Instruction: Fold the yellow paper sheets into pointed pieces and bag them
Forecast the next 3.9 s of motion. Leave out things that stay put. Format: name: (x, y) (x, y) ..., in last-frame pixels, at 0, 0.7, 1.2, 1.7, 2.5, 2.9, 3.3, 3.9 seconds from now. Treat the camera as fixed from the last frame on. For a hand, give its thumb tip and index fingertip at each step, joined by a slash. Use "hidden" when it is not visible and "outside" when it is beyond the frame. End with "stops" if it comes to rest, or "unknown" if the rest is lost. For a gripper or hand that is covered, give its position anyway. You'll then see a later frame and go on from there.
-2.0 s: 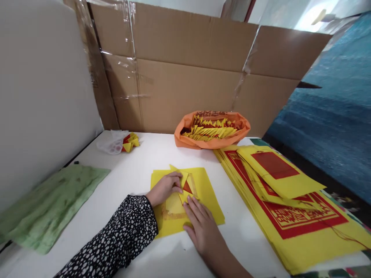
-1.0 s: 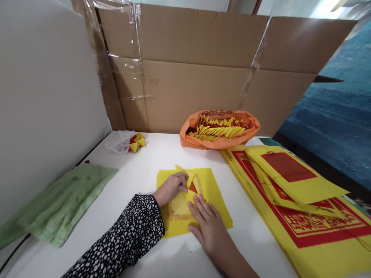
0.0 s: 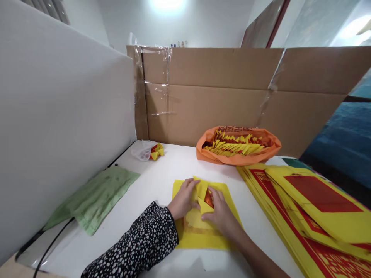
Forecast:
yellow paper sheet with red patch: (205, 198) (203, 202) (206, 202) (206, 198) (207, 198) (208, 201) (207, 201) (200, 190)
left hand: (200, 206)/(201, 181) (197, 198)/(208, 194) (205, 215)/(212, 198) (204, 197)/(201, 200) (201, 198)/(199, 200) (205, 202)/(207, 192) (204, 203)/(209, 187) (190, 178)/(200, 186)
right hand: (205, 212)/(206, 187) (211, 204)/(200, 202) (213, 222)/(206, 221) (210, 207)/(205, 200) (197, 233)/(199, 211) (199, 241)/(201, 215) (203, 243)/(203, 216) (200, 199)/(203, 193)

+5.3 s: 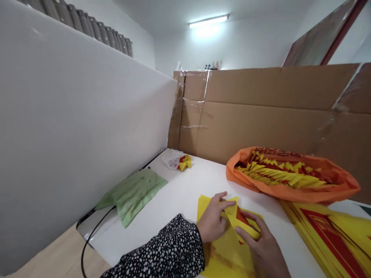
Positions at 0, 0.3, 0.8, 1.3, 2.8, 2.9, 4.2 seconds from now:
yellow paper sheet with red patch: (240, 220) (233, 216) (238, 215) (236, 206) hidden hidden hidden
yellow paper sheet with red patch: (230, 246) (230, 246) (230, 246) (230, 246) (236, 233) (232, 231) (240, 232)
left hand: (226, 216)/(234, 199) (226, 199)/(233, 206) (229, 201)/(234, 207) (230, 207)/(225, 190) outside/(247, 240) outside/(250, 250) (244, 242)/(245, 223)
right hand: (237, 223)/(241, 212) (235, 227)/(237, 221) (244, 220)/(250, 233) (247, 210)/(243, 200) (272, 261)/(259, 235) outside/(261, 262) (257, 219)/(262, 226)

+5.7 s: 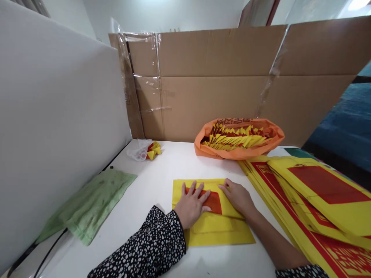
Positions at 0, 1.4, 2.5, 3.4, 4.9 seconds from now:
left hand: (213, 210)/(211, 191) (196, 237)/(201, 211) (191, 226)/(198, 218) (195, 220)/(201, 213) (205, 234)/(202, 216)
right hand: (221, 185)/(225, 190) (213, 241)/(213, 212) (210, 221)/(200, 213) (202, 202)/(195, 199) (218, 223)/(211, 216)

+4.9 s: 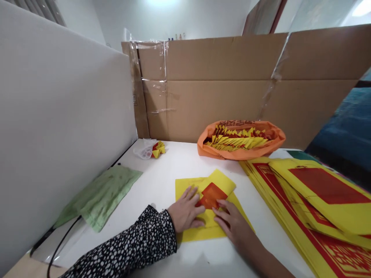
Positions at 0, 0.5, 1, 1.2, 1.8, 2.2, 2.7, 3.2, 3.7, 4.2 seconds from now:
yellow paper sheet with red patch: (212, 197) (213, 194) (214, 193) (217, 195) (216, 200) (216, 199) (215, 197) (220, 200) (222, 197) (209, 202)
left hand: (206, 227)/(203, 211) (198, 203)/(207, 200) (197, 207)/(215, 205) (194, 202)/(199, 200) (195, 199)/(195, 198) (190, 194)/(194, 191) (197, 199)/(198, 199) (220, 244)/(220, 212) (210, 208)/(217, 191) (203, 211)/(208, 203)
right hand: (218, 217)/(212, 211) (228, 207)/(221, 206) (218, 187)/(215, 178) (221, 189)/(216, 185) (210, 201)/(214, 204) (212, 195)/(209, 193) (211, 195)/(206, 199) (229, 238)/(227, 229) (228, 195)/(223, 187) (227, 214)/(215, 209)

